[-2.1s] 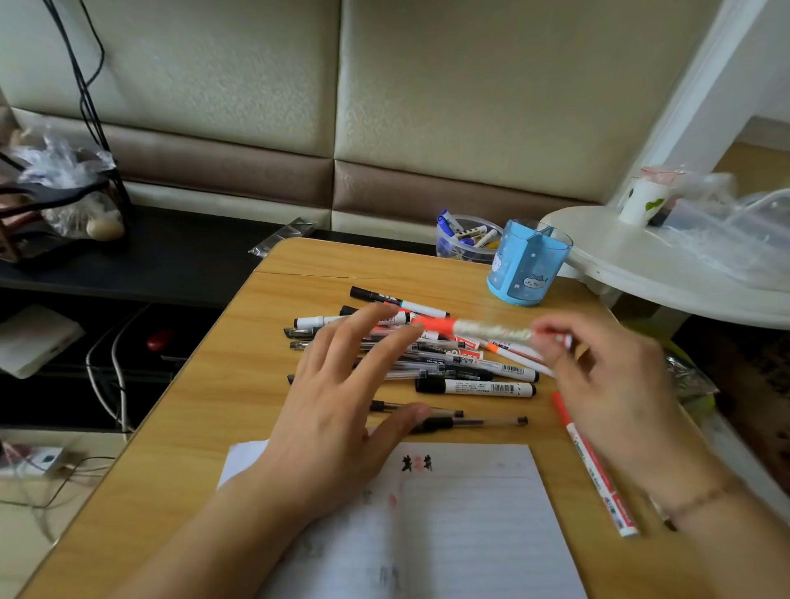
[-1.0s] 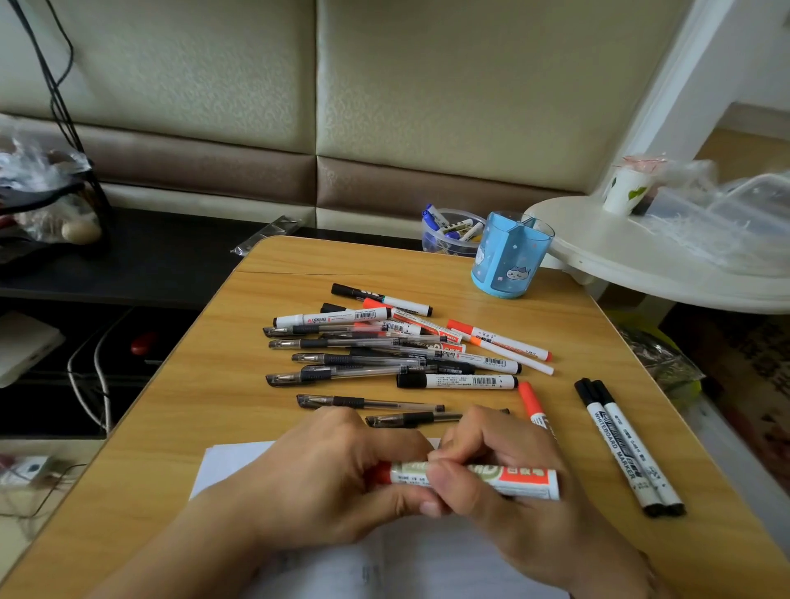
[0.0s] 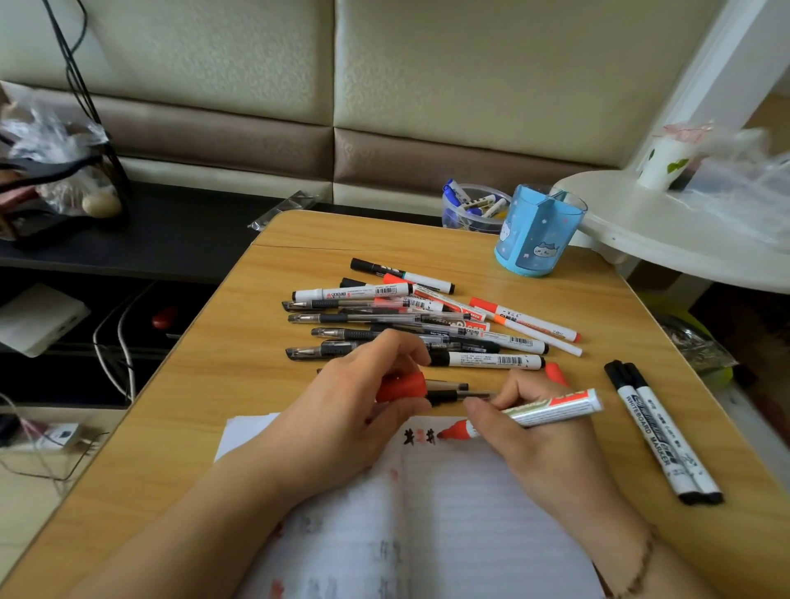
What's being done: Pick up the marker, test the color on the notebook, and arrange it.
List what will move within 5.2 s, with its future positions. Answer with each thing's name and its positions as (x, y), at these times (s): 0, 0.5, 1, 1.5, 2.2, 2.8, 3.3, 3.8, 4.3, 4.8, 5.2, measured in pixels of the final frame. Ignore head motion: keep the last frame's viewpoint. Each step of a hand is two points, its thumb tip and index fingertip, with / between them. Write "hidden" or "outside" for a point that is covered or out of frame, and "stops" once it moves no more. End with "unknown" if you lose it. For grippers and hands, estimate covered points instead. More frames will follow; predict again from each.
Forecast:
red whiteboard marker: (523, 415) (526, 413) (555, 403) (510, 406) (639, 403) (610, 439) stops
white marker with red cap and red end: (525, 320) (525, 320) (525, 320) (525, 320) (525, 320) (525, 320) (526, 282) (480, 393) (509, 441) (570, 404) (539, 415)
left hand: (427, 403)/(430, 363) (424, 415)/(428, 383) (426, 398)/(432, 370) (439, 393)/(442, 376) (423, 388)/(432, 337) (422, 388)/(434, 344) (423, 368)/(413, 293) (445, 393)/(441, 389) (469, 429)/(474, 447) (391, 387)/(431, 364) (410, 389)/(450, 338)
right hand: (470, 400)/(491, 427) (467, 396)/(496, 428) (516, 389)/(502, 400) (485, 408)/(471, 397) (601, 448)/(594, 378) (578, 328)/(567, 319) (557, 307)/(559, 301) (467, 391)/(471, 392) (473, 426)/(490, 437) (545, 392)/(507, 390) (469, 398)/(505, 433)

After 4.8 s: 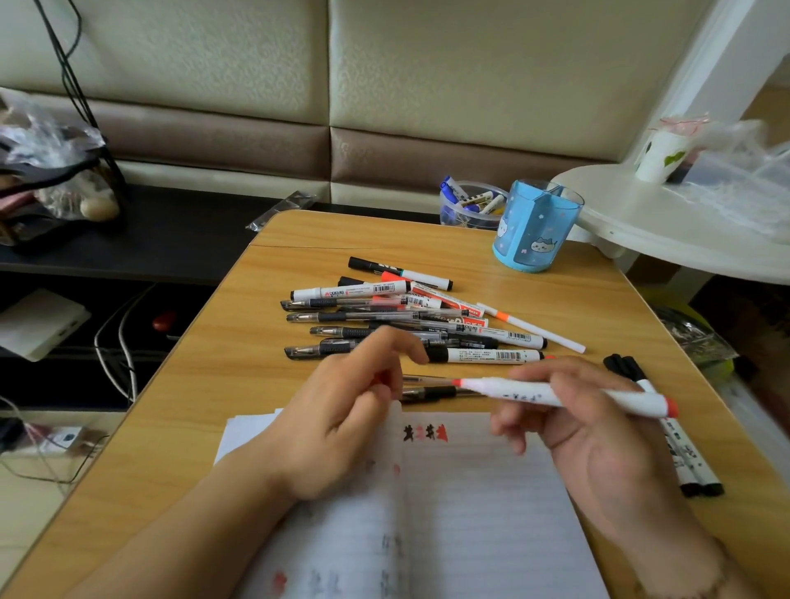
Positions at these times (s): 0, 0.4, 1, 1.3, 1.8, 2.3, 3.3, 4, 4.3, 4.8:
white marker with red cap and red end: (565, 396) (536, 409) (533, 410) (540, 402) (513, 407) (519, 417) (619, 434) stops
white marker with black cap and barcode: (492, 333) (492, 333) (492, 333) (492, 333) (492, 333) (492, 333) (492, 333) (486, 322) (517, 328) (504, 413)
left hand: (389, 384)/(428, 360) (409, 386)/(447, 333) (431, 403)/(447, 356) (434, 403)/(440, 375) (444, 402)/(441, 375) (430, 401)/(444, 391) (428, 394)/(445, 332) (418, 383)/(432, 353) (440, 392)/(436, 316) (447, 405)/(450, 419)
right hand: (540, 385)/(504, 384) (467, 394)/(503, 428) (469, 399)/(509, 435) (482, 386)/(509, 420) (493, 406)/(477, 398) (471, 415)/(463, 402) (622, 467)/(600, 399) (517, 319)/(521, 311) (558, 341)/(560, 332) (441, 399)/(463, 415)

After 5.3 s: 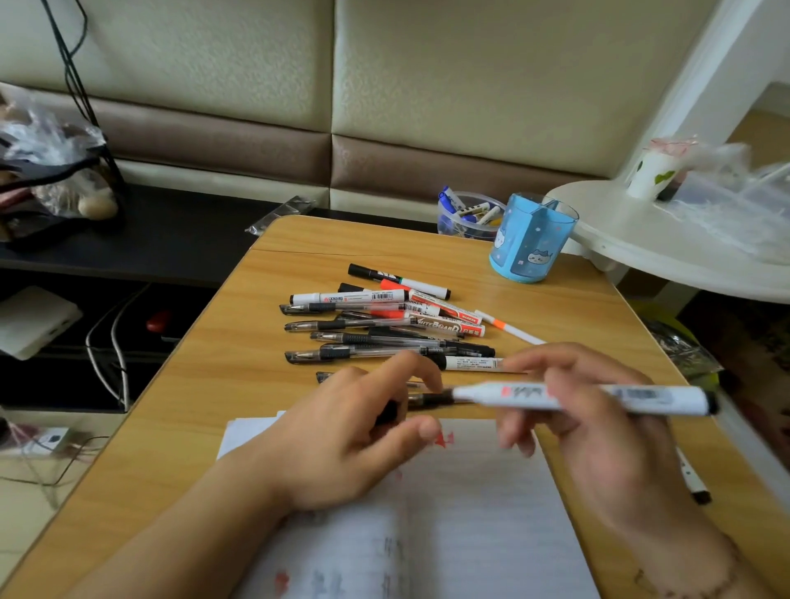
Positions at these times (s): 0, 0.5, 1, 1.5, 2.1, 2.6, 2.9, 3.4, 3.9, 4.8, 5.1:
red whiteboard marker: (565, 379) (565, 379) (565, 379) (565, 379) (565, 379) (565, 379) (565, 379) (565, 379) (565, 379) (565, 379) (634, 436)
red whiteboard marker: (549, 375) (549, 375) (549, 375) (549, 375) (549, 375) (549, 375) (549, 375) (549, 375) (549, 375) (549, 375) (624, 454)
white marker with black cap and barcode: (580, 398) (554, 411) (550, 415) (553, 409) (538, 431) (534, 428) (532, 423) (541, 432) (557, 436) (614, 411) (623, 386)
black whiteboard marker: (626, 436) (626, 436) (626, 436) (626, 436) (626, 436) (626, 436) (626, 436) (626, 436) (626, 436) (634, 393) (636, 384)
white marker with black cap: (689, 475) (689, 475) (689, 475) (689, 475) (689, 475) (689, 475) (689, 475) (689, 475) (689, 475) (633, 377) (655, 387)
left hand: (446, 422)/(449, 390) (416, 391)/(449, 343) (425, 393)/(450, 351) (430, 402)/(441, 362) (429, 392)/(438, 370) (439, 396)/(453, 386) (442, 396)/(454, 390) (438, 401)/(481, 366) (459, 405)/(480, 361) (463, 421)/(481, 370) (461, 425)/(481, 372)
right hand: (535, 376)/(497, 373) (487, 395)/(511, 426) (477, 407)/(505, 437) (477, 399)/(510, 434) (500, 417)/(487, 401) (498, 416)/(477, 407) (496, 408)/(477, 407) (489, 423)/(486, 416) (490, 422)/(489, 407) (568, 410)/(578, 354) (607, 450)/(608, 375)

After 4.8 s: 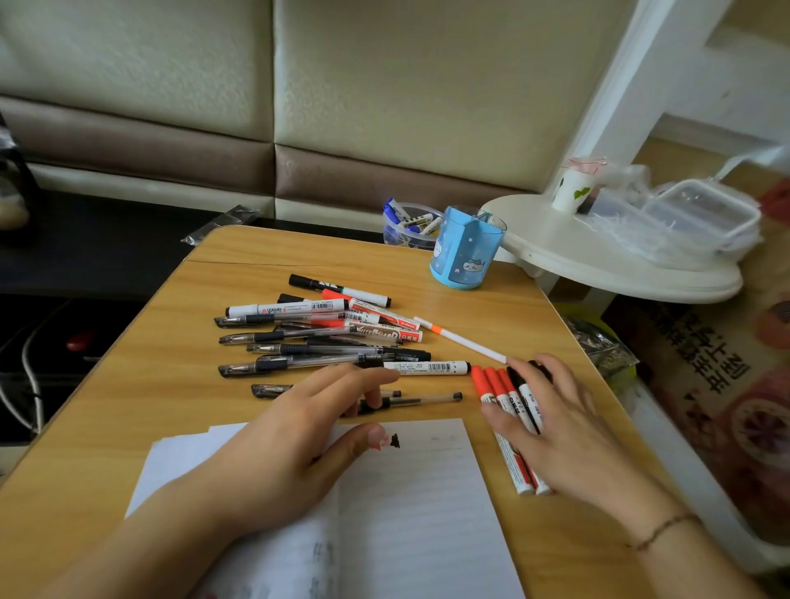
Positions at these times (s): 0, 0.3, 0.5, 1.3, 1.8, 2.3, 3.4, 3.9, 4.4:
red whiteboard marker: (509, 414) (542, 425) (547, 425) (567, 458) stops
red whiteboard marker: (501, 431) (535, 441) (542, 445) (511, 480) stops
white marker with black cap and barcode: (531, 404) (541, 381) (542, 380) hidden hidden (583, 436) stops
black whiteboard marker: (549, 387) (552, 378) (551, 376) hidden hidden (596, 436) stops
white marker with black cap: (541, 372) (562, 379) (563, 380) hidden hidden (608, 435) stops
red marker with WHITEBOARD lettering: (368, 330) (368, 330) (368, 330) (372, 325) (388, 363) (429, 445) (498, 405) (472, 417) (473, 417)
left hand: (387, 422)/(406, 373) (385, 426)/(407, 374) (387, 425)/(407, 383) (372, 416)/(389, 403) (370, 383)/(372, 347) (408, 452)/(415, 453) (334, 391)/(361, 381) (347, 389)/(363, 377) (370, 402)/(375, 360)
right hand: (489, 406)/(503, 354) (525, 440)/(529, 371) (534, 454)/(535, 372) (406, 331)/(407, 315) (456, 365)/(449, 346) (404, 438)/(425, 449) (452, 385)/(452, 399) (423, 402)/(448, 436) (426, 404)/(450, 435)

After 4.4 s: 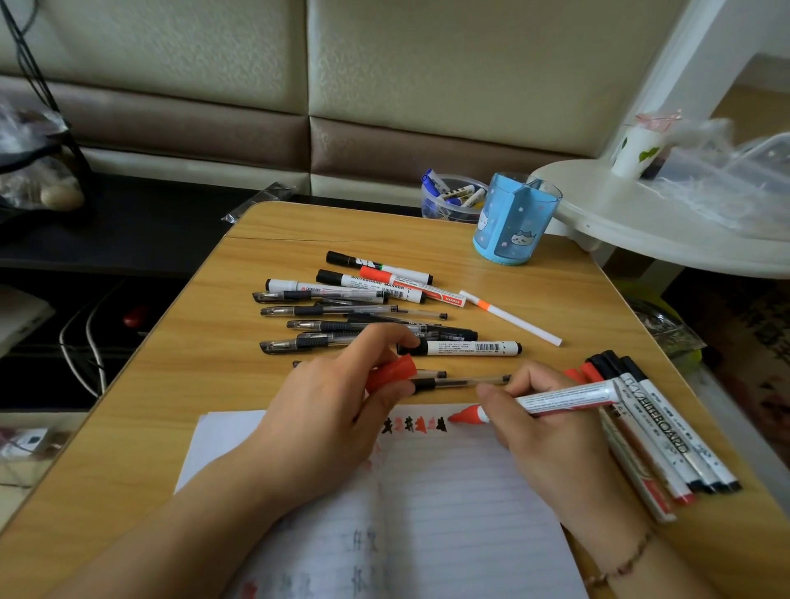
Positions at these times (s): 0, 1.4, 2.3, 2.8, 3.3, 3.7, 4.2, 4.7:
red marker with WHITEBOARD lettering: (537, 404) (520, 413) (668, 380) outside hidden hidden hidden hidden
red marker with red-striped label: (412, 287) (412, 287) (412, 287) (412, 287) (412, 287) (412, 287) (408, 285) (461, 322)
left hand: (418, 383)/(423, 338) (439, 398)/(445, 389) (417, 409)/(402, 398) outside outside (715, 447)/(705, 393) (428, 369)/(429, 346) (423, 337)/(415, 294)
right hand: (476, 386)/(503, 420) (488, 405)/(469, 412) (593, 325)/(588, 339) outside outside outside (448, 284)/(450, 278) (487, 320)/(494, 312)

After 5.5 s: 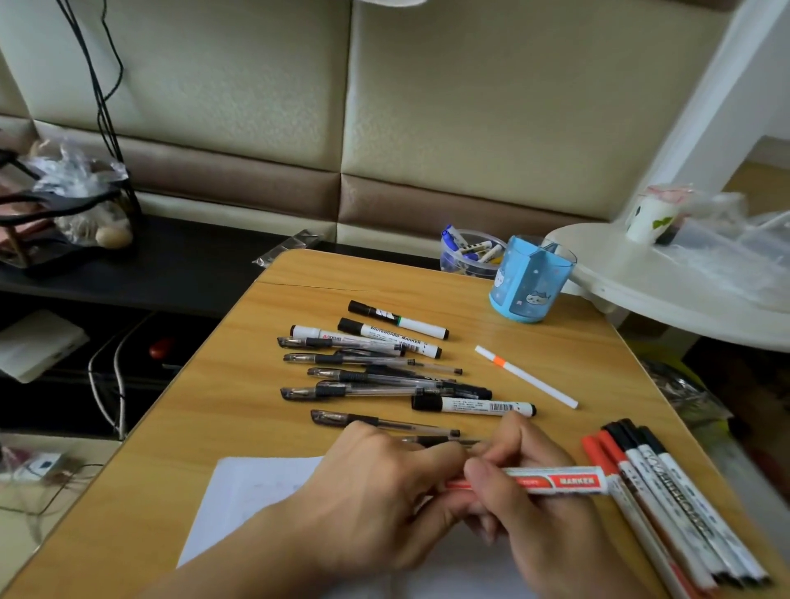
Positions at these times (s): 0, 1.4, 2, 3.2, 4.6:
red marker with red-striped label: (525, 482) (546, 460) (548, 455) (559, 483) outside
left hand: (488, 487)/(457, 484) (441, 439)/(440, 407) (440, 438)/(446, 408) (474, 477)/(486, 464) outside
right hand: (473, 480)/(491, 489) (475, 448)/(500, 486) (479, 447)/(506, 485) (532, 455)/(525, 513) outside

